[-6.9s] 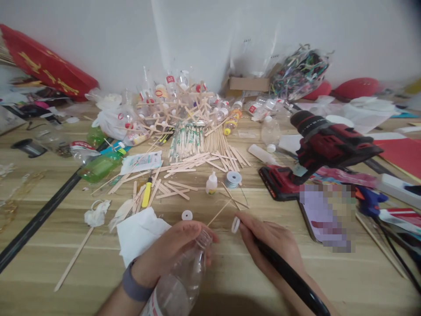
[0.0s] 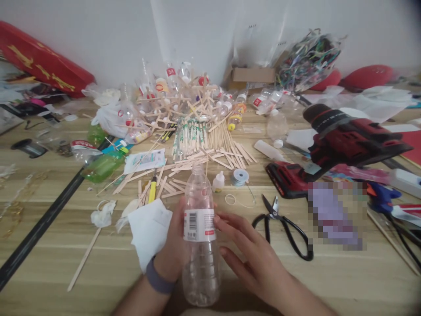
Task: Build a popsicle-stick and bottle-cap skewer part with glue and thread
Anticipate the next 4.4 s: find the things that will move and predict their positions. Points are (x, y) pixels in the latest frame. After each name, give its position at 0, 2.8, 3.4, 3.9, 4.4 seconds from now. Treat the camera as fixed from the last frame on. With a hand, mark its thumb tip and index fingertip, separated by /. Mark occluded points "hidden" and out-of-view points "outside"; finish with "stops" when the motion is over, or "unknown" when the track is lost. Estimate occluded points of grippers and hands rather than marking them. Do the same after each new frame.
clear plastic bottle with red and white label: (200, 235) hidden (171, 225) (161, 211) (162, 223)
long bamboo skewer: (200, 208) (200, 208) (200, 208) (200, 208) (202, 197)
right hand: (226, 245)/(214, 221) (241, 184)/(237, 174) (242, 191)/(236, 186) (221, 210)/(218, 211) (198, 214)/(200, 222)

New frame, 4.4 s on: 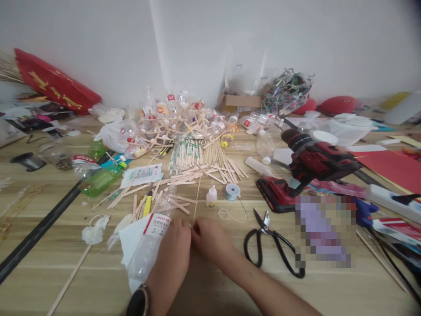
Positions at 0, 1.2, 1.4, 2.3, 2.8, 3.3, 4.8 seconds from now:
white bottle cap with hole: hidden (208, 241) (209, 240) (198, 224) (195, 220) (209, 233) (226, 207)
long bamboo skewer: (195, 211) (216, 197) (220, 189) (201, 192) (196, 191) (222, 198) (200, 270)
small glue bottle: (212, 196) (212, 196) (212, 196) (212, 196) (205, 174) stops
left hand: (179, 232)/(190, 232) (208, 247)/(210, 241) (210, 244)/(212, 239) (198, 220)/(198, 216) (195, 217)/(194, 215) (209, 230)/(210, 225) (221, 229)/(223, 238)
right hand: (192, 229)/(194, 237) (214, 204)/(217, 215) (213, 204)/(217, 214) (213, 194)/(216, 185) (202, 173)/(205, 169) (202, 243)/(201, 231) (219, 209)/(213, 216)

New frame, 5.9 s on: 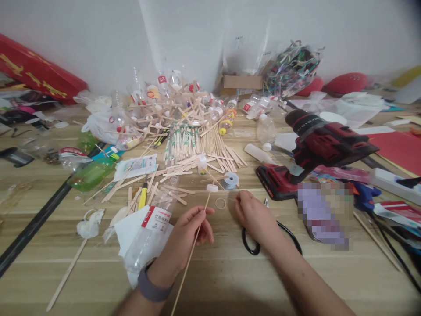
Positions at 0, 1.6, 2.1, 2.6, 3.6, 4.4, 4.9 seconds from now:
clear plastic bottle with red and white label: (152, 228) hidden (199, 246) (207, 232) (220, 237) (205, 227) (195, 243)
long bamboo skewer: (191, 251) (194, 281) stops
thin pale thread: (238, 190) (234, 202) (224, 212) (220, 222) (232, 235) (218, 236) (226, 206)
right hand: (237, 200)/(235, 203) (240, 202)/(230, 200) (233, 208)/(230, 211) (226, 215)/(225, 220) (233, 222)/(235, 229) (221, 229)/(221, 236) (235, 206)/(234, 211)

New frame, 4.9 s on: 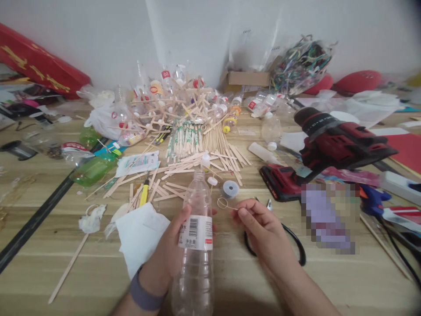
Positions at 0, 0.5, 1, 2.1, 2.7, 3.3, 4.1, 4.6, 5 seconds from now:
clear plastic bottle with red and white label: (197, 243) (199, 249) (201, 247) (209, 247) (212, 245) (204, 248) stops
black scissors: (279, 228) (279, 228) (272, 231) (243, 240) (243, 240) (250, 235) (247, 231) (247, 229) (248, 227)
left hand: (191, 205)/(211, 213) (192, 213)/(213, 210) (191, 211)/(210, 208) (207, 224)/(212, 209) (209, 224)/(214, 210) (197, 213)/(212, 214) (201, 216)/(218, 221) (201, 216)/(216, 218) (201, 215)/(218, 222)
right hand: (239, 207)/(237, 212) (226, 225)/(222, 224) (277, 241)/(274, 227) (241, 245)/(239, 226) (244, 243)/(239, 228) (239, 239)/(241, 221) (240, 237)/(242, 223) (246, 235)/(245, 222) (251, 232)/(248, 220)

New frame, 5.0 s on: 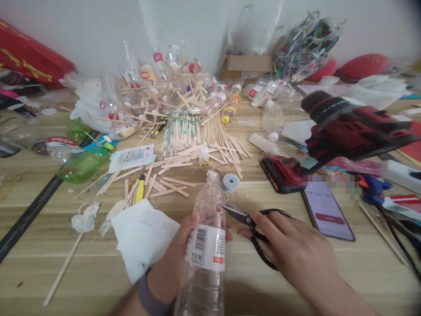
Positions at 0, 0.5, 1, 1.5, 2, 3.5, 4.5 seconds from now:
black scissors: (254, 226) (259, 215) (258, 212) (258, 211) (261, 210) (261, 213) (262, 216)
left hand: (201, 212)/(219, 217) (203, 211)/(227, 229) (202, 209)/(225, 227) (203, 209)/(224, 225) (200, 208)/(226, 223) (199, 213)/(228, 232) (205, 215)/(228, 234)
right hand: (255, 228)/(251, 214) (260, 215)/(256, 206) (266, 209)/(256, 205) (262, 208)/(255, 203) (254, 214)/(253, 201) (259, 212)/(256, 203) (260, 218)/(258, 209)

